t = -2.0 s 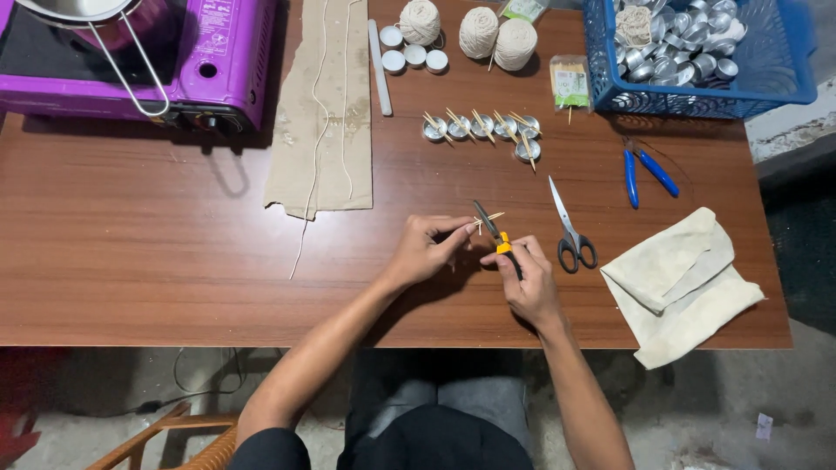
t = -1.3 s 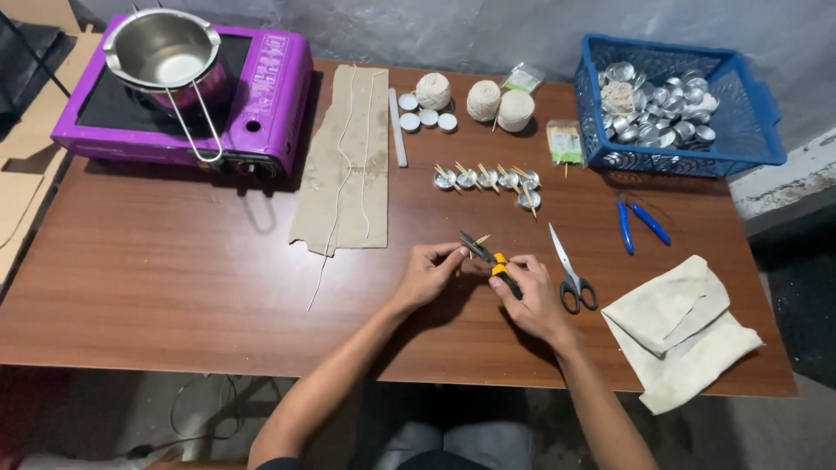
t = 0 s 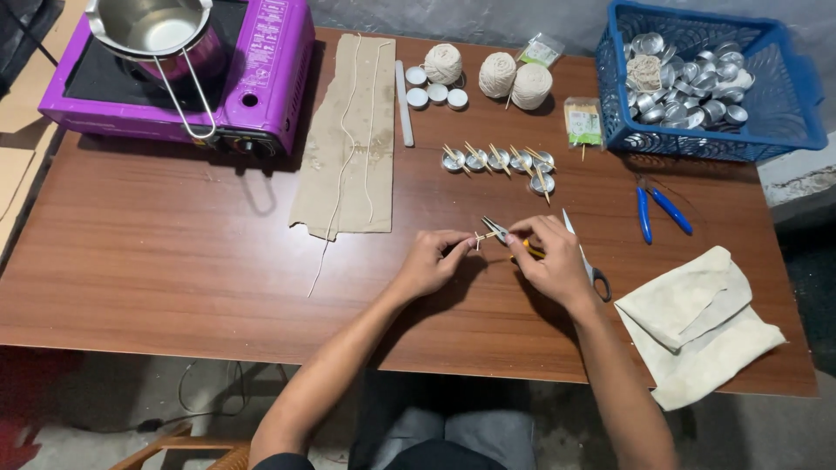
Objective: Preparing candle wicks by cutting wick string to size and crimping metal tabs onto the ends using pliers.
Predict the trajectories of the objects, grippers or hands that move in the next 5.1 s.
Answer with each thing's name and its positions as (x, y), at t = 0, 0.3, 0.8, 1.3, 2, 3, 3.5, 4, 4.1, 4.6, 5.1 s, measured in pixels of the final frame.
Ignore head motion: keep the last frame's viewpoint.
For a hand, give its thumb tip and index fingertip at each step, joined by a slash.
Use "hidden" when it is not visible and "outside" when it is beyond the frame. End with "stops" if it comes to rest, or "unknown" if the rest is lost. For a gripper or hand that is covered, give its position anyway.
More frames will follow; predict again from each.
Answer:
yellow and black needle-nose pliers: (516, 240) (514, 246) (514, 246) (514, 246) (514, 246) (560, 202) (539, 240) (523, 250) stops
toothpick holder with short wick: (479, 238) (479, 244) (483, 247) (484, 250) (465, 231) (462, 238) (462, 244) (465, 249) stops
left hand: (472, 239)/(482, 240) (476, 245)/(485, 246) (480, 246)/(492, 246) (481, 248)/(491, 250) (455, 234)/(463, 237) (452, 238)/(461, 236) (453, 245)/(463, 243) (458, 248)/(468, 248) stops
right hand: (506, 240)/(510, 236) (487, 247)/(483, 239) (490, 253)/(485, 241) (491, 251)/(486, 244) (519, 270)/(541, 253) (576, 212)/(568, 250) (533, 252)/(551, 252) (518, 258)/(535, 259) (518, 260)/(535, 260) stops

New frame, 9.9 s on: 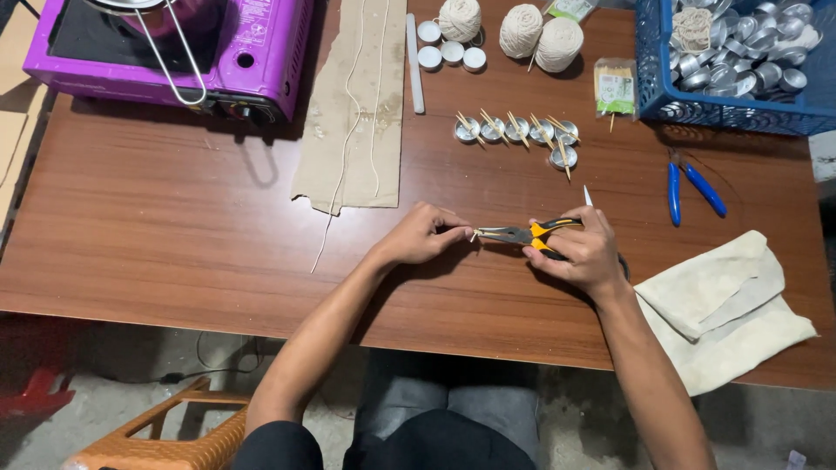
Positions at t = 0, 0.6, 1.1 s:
yellow and black needle-nose pliers: (532, 236) (531, 237) (556, 208)
right hand: (528, 245)/(549, 251) (526, 247)/(551, 255) (548, 221)/(571, 235)

